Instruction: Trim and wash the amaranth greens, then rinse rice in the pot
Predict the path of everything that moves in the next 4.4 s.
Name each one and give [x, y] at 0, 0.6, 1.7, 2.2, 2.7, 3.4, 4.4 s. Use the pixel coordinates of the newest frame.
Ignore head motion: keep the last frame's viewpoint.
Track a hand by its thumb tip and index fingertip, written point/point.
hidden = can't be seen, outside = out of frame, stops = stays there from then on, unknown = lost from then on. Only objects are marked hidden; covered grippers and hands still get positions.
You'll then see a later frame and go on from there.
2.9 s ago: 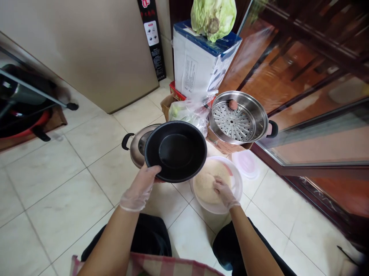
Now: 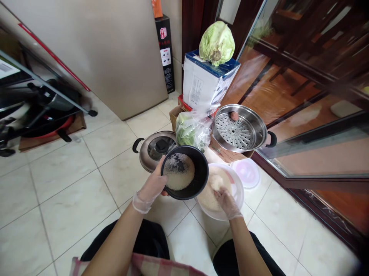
clear plastic measuring cup: [217, 183] [191, 172] [215, 190] [218, 185] [218, 186] hidden [217, 178]
right hand: [221, 186]/[221, 185] [193, 181]/[192, 174] [211, 186]/[214, 185] [220, 188]/[221, 187] [222, 187]/[223, 187] unknown

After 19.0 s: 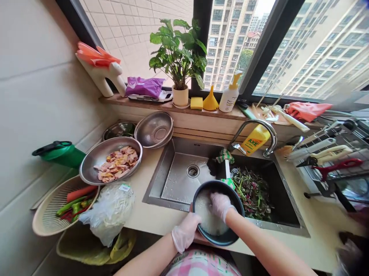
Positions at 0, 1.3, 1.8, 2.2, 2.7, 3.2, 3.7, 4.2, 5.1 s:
black rice cooker pot: [218, 212] [210, 204] [207, 199] [208, 198] [208, 197] [208, 198] [203, 195] [204, 198] [204, 195]
left hand: [208, 220]/[209, 213] [200, 214]/[196, 202] [198, 212]/[188, 195] unknown

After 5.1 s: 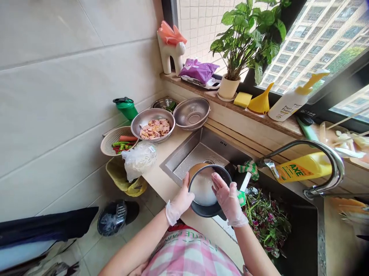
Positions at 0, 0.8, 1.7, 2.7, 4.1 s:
black rice cooker pot: [209, 189] hidden [204, 178] stops
right hand: [232, 182]/[213, 174] [202, 197]/[204, 179] [220, 194]/[219, 184] [233, 181]/[232, 169] [233, 184]/[222, 179]

